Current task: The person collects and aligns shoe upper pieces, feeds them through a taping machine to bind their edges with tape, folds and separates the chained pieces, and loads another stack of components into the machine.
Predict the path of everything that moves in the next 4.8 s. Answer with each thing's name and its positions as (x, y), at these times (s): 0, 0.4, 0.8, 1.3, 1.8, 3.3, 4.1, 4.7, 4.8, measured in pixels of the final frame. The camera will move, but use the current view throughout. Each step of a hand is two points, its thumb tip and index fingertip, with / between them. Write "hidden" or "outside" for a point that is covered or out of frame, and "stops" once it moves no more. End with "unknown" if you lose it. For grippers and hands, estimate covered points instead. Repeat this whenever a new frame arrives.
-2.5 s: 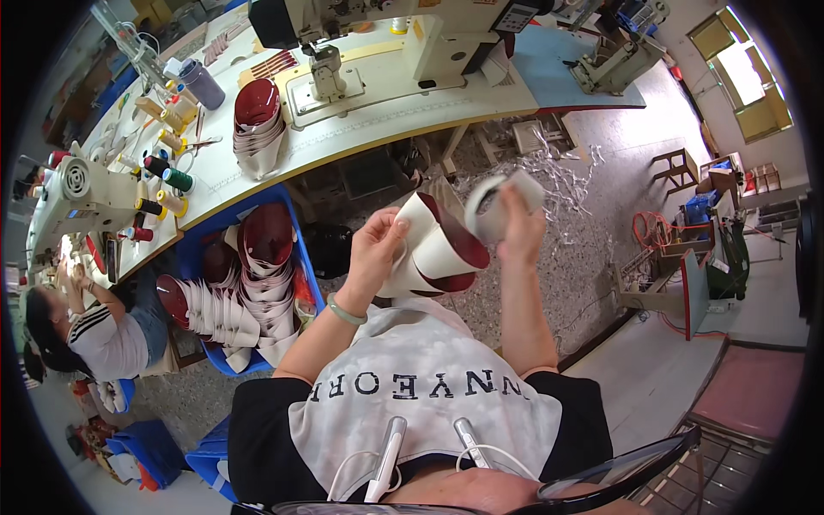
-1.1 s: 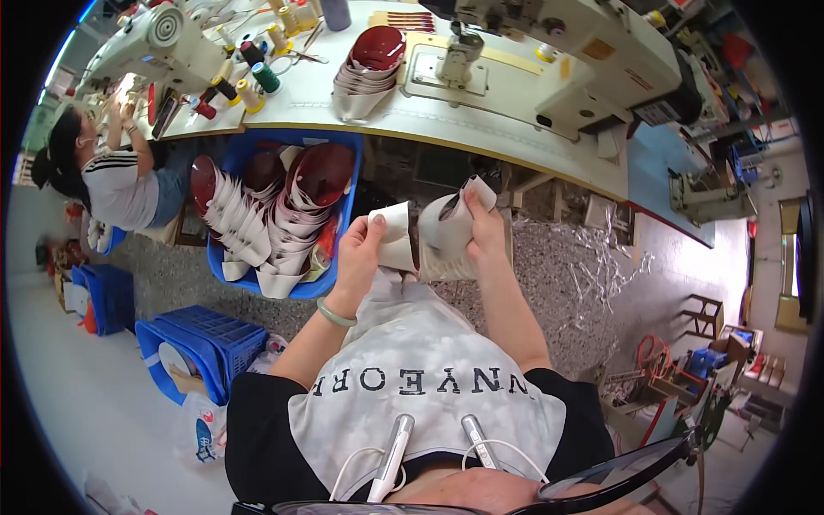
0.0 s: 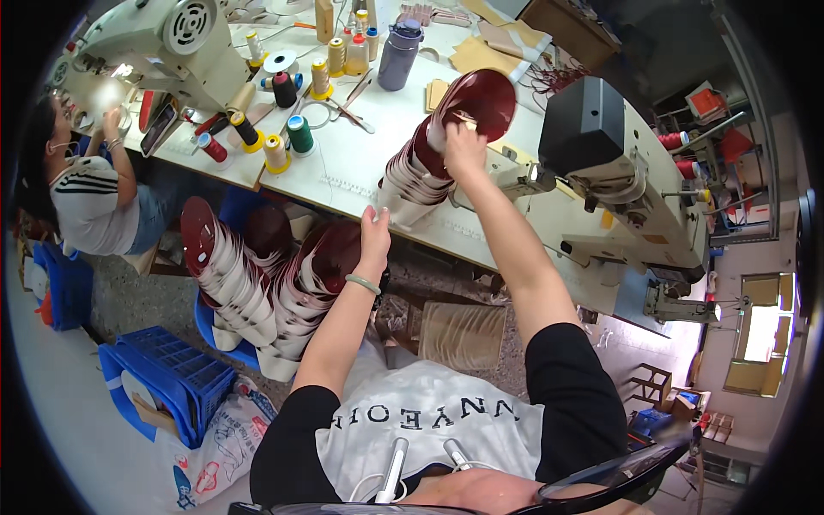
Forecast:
stack of white and maroon shoe uppers: (417, 174) (415, 181) (358, 301) (322, 331) (331, 330) (331, 330) (331, 330) hidden hidden
stack of maroon and white shoe pieces: hidden hidden hidden hidden hidden (663, 261) (627, 240) (708, 348) (712, 365)
metal swing arm of the taping machine: hidden hidden hidden hidden hidden (682, 305) (662, 327) hidden hidden
left hand: (383, 208)/(372, 208) (372, 224)/(363, 210) (339, 357)/(322, 337) (329, 371)/(312, 365) (372, 397)/(372, 391) (634, 252)/(632, 259) (603, 241)/(591, 227) (685, 340)/(692, 328) (683, 355)/(697, 341)
right hand: (448, 146)/(450, 131) (412, 203)/(410, 186) (375, 321)/(358, 308) (336, 344)/(321, 319) (444, 394)/(446, 389) (684, 304)/(689, 304) (659, 345)/(664, 342) (690, 362)/(698, 346) (692, 363)/(694, 355)

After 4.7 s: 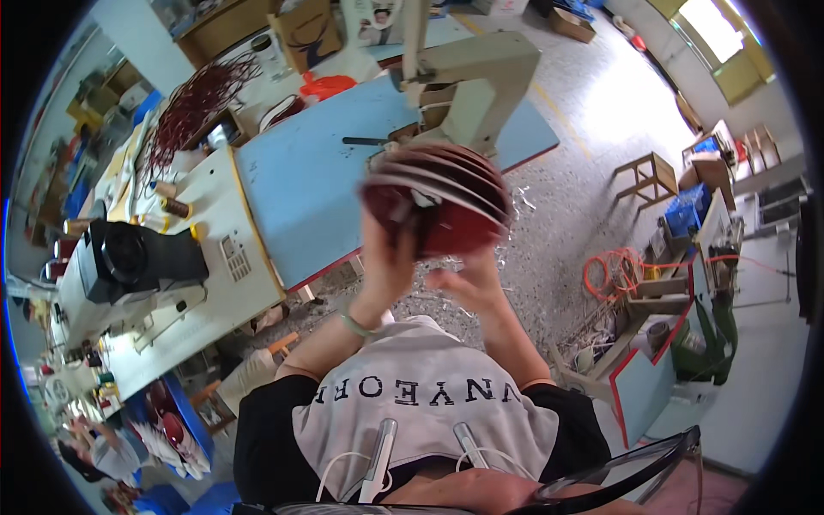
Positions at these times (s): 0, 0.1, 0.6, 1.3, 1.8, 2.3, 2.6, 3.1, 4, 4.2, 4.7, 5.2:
stack of maroon and white shoe pieces: (435, 201) (525, 223) (508, 218) (477, 275) (524, 229) (529, 215) (503, 239) (501, 248) (512, 236) (504, 213) (487, 210) (485, 215)
left hand: (409, 222)/(394, 187) (456, 243)/(443, 191) (468, 223)/(458, 186) (442, 258)/(428, 220) (466, 217)/(478, 171) (474, 212)/(486, 165) (443, 240)/(454, 191) (432, 244)/(446, 202) (453, 217)/(455, 192) (445, 226)/(431, 197) (447, 232)/(428, 204) (446, 183)/(424, 156)
right hand: (426, 280)/(460, 197) (478, 254)/(492, 215) (500, 238)/(521, 203) (464, 269)/(488, 241) (480, 248)/(497, 223) (488, 245)/(490, 226) (467, 257)/(478, 238) (454, 257)/(465, 242) (484, 253)/(489, 242) (494, 227)/(498, 207) (481, 215)/(478, 195) (455, 277)/(456, 263)

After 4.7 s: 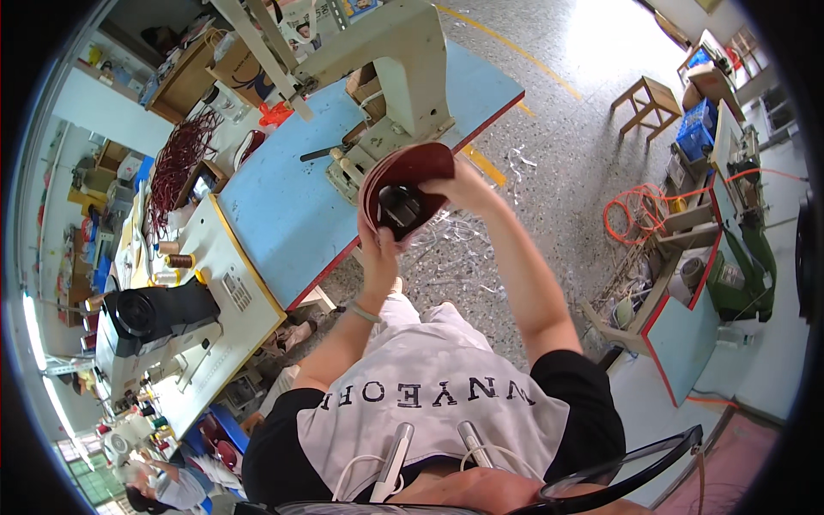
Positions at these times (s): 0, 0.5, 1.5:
stack of maroon and white shoe pieces: (406, 191) (415, 196) (345, 132)
metal swing arm of the taping machine: (391, 198) (391, 198) (296, 117)
left hand: (390, 223)/(369, 199) (376, 174)/(357, 154) (303, 120)/(304, 113)
right hand: (422, 195)/(417, 174) (417, 265)/(420, 249) (337, 129)/(341, 120)

